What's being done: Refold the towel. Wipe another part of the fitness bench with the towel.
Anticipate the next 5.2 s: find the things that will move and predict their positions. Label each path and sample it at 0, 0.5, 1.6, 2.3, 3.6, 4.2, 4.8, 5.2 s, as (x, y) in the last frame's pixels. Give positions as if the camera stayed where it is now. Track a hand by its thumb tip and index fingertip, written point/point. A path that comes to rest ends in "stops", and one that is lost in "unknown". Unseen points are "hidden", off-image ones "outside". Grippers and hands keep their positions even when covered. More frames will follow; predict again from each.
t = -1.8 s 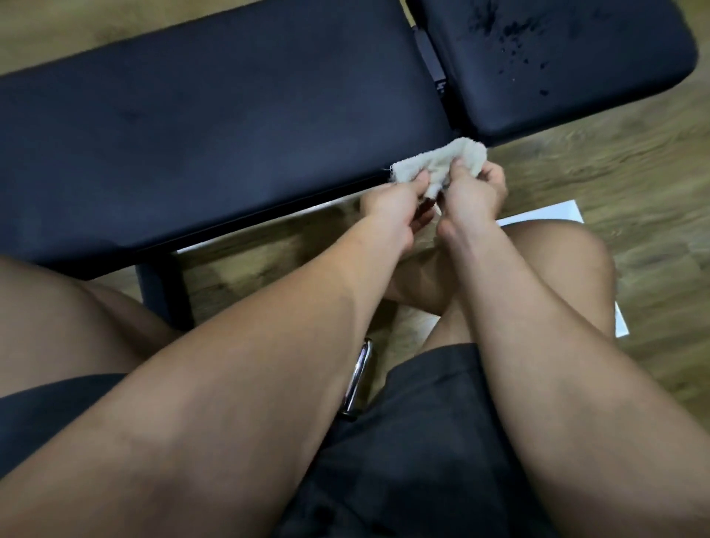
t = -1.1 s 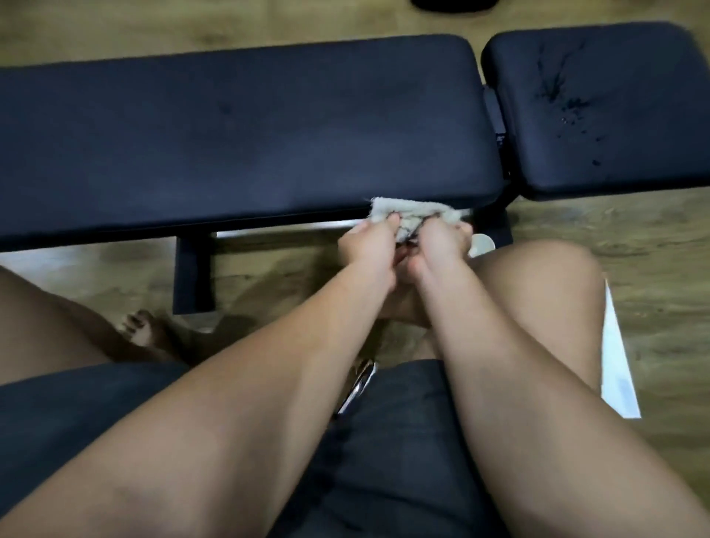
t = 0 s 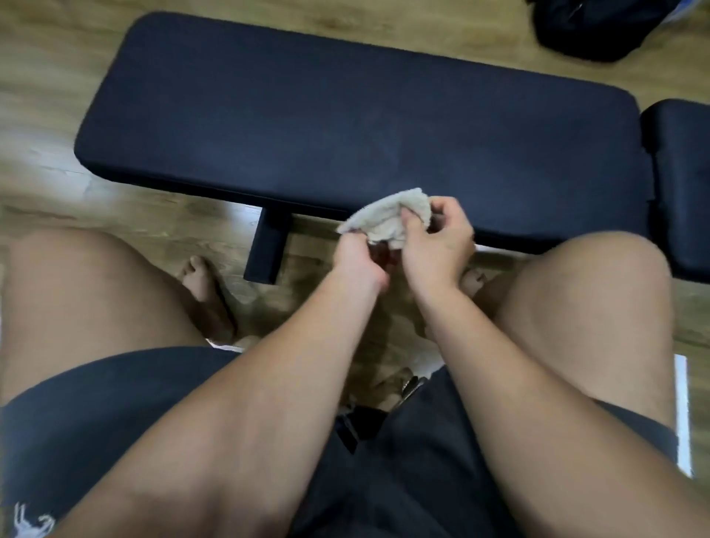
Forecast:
small off-white towel: (387, 215) (287, 201) (280, 193) (614, 268) (658, 235) (660, 208) (664, 119) (647, 77)
left hand: (381, 231)/(390, 232) (288, 210)/(298, 202) (281, 219)/(290, 217) (572, 271)/(570, 273) (593, 199)/(589, 168) (592, 200)/(591, 168) (590, 202)/(586, 172) (583, 203)/(582, 174)
right hand: (419, 211)/(426, 212) (289, 184)/(286, 183) (293, 181)/(283, 175) (650, 258)/(653, 255) (640, 244)/(644, 226) (630, 207)/(645, 194) (623, 126)/(637, 102) (639, 99)/(653, 87)

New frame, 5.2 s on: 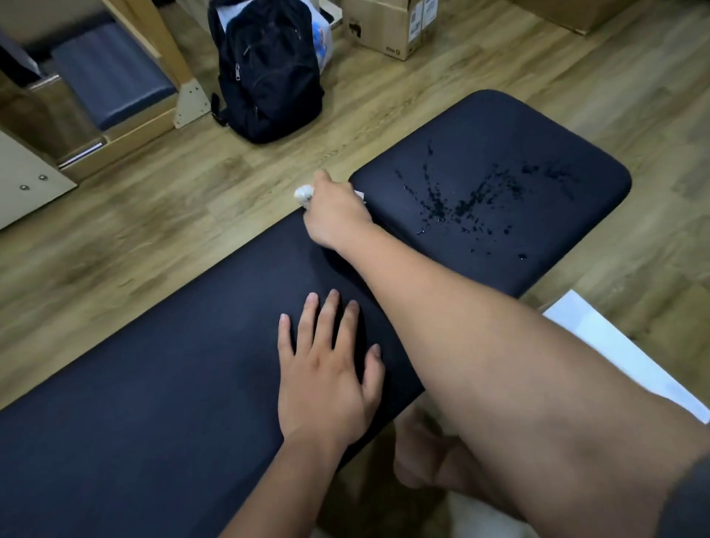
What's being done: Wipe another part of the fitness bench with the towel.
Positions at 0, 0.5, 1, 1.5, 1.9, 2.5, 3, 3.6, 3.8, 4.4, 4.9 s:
small off-white towel: (313, 194) (322, 219) (339, 164) (353, 187) (350, 189) (358, 203) (345, 180) (426, 287) (426, 286) (469, 322) (616, 251)
right hand: (324, 213)/(326, 192) (332, 240)/(326, 216) (360, 172)/(342, 161) (377, 188)/(356, 197) (371, 191)/(340, 192) (388, 205)/(360, 208) (377, 169)/(364, 159) (444, 293)/(448, 278) (453, 296)/(452, 281) (475, 314)/(473, 303) (612, 248)/(626, 236)

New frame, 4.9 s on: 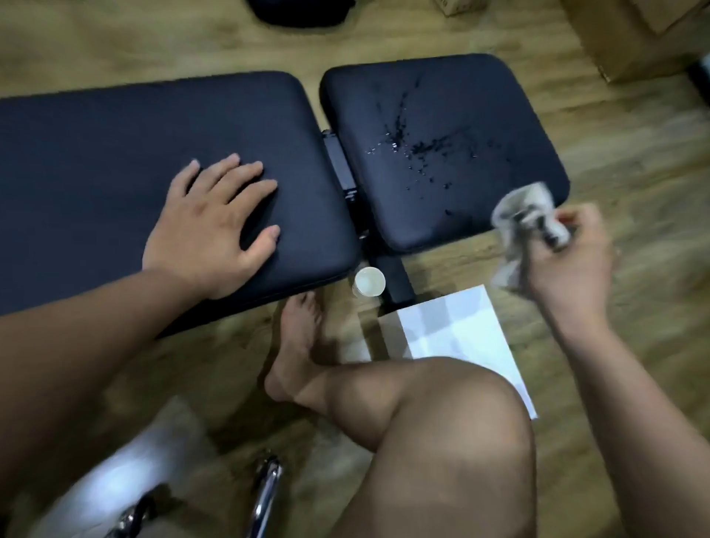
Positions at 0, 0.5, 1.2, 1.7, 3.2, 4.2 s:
small off-white towel: (524, 231) (445, 231) (446, 233) (561, 210) (514, 202) (521, 167)
left hand: (272, 225)/(264, 182) (328, 210)/(315, 180) (361, 214)/(351, 172) (360, 223)/(343, 187) (360, 222)/(344, 182) (359, 224)/(344, 189)
right hand: (522, 227)/(537, 220) (451, 238)/(462, 233) (444, 232)/(445, 225) (533, 220)/(542, 213) (545, 172)/(537, 178) (490, 162)/(507, 147)

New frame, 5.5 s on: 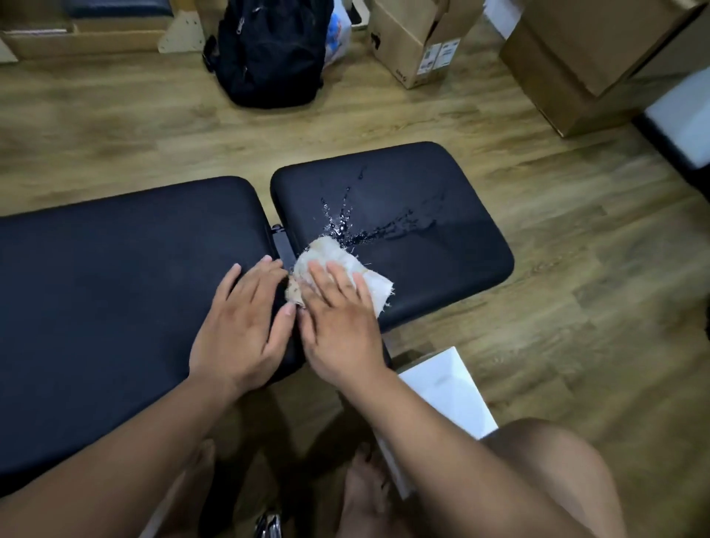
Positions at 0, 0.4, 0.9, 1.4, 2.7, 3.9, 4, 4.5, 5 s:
small off-white towel: (336, 280) (481, 223) (454, 209) (311, 204) (266, 167) (430, 140) (442, 154) (489, 219) (509, 240)
left hand: (285, 301)/(277, 273) (292, 299)/(273, 264) (287, 300)/(266, 268) (285, 299)/(267, 276) (279, 277)/(262, 245) (277, 275)/(256, 242) (277, 274)/(257, 242) (293, 282)/(287, 248) (430, 308)/(429, 261)
right hand: (315, 306)/(316, 279) (448, 220)/(461, 207) (445, 210)/(454, 198) (321, 214)/(320, 196) (263, 165)/(272, 178) (410, 133)/(415, 159) (433, 138)/(435, 164) (486, 192)/(483, 216) (498, 200)/(482, 206)

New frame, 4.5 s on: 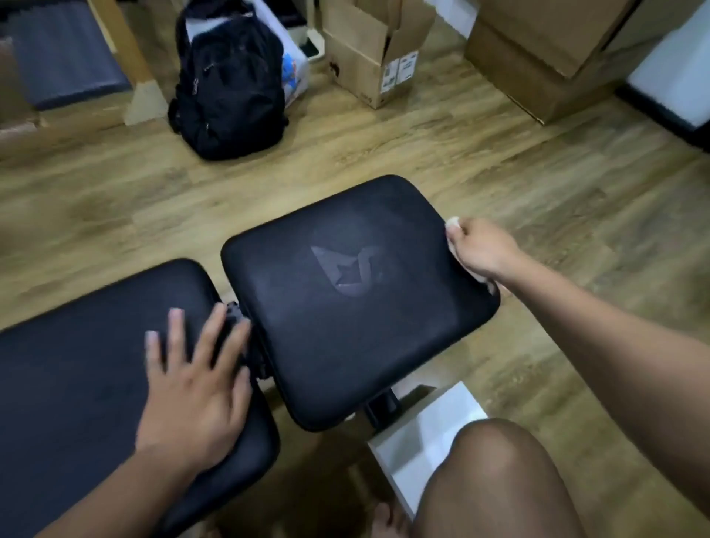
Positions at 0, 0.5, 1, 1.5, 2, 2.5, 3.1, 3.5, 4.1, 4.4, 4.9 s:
small off-white towel: (461, 249) (489, 268) (495, 275) (466, 257) (370, 385) (192, 504) (372, 296) (424, 237) (369, 187) (344, 203) (457, 463)
left hand: (248, 369)/(242, 325) (412, 362)/(405, 306) (413, 361)/(411, 302) (419, 341)/(413, 293) (257, 365)/(259, 321) (100, 484)/(154, 473) (224, 430)/(213, 380) stops
right hand: (452, 221)/(455, 245) (468, 226)/(453, 236) (490, 251)/(499, 282) (476, 255)/(470, 249) (343, 398)/(386, 374) (184, 473)/(192, 460) (362, 313)/(362, 297) (429, 248)/(438, 243) (362, 208)/(373, 184) (356, 215)/(362, 196) (466, 459)/(479, 461)

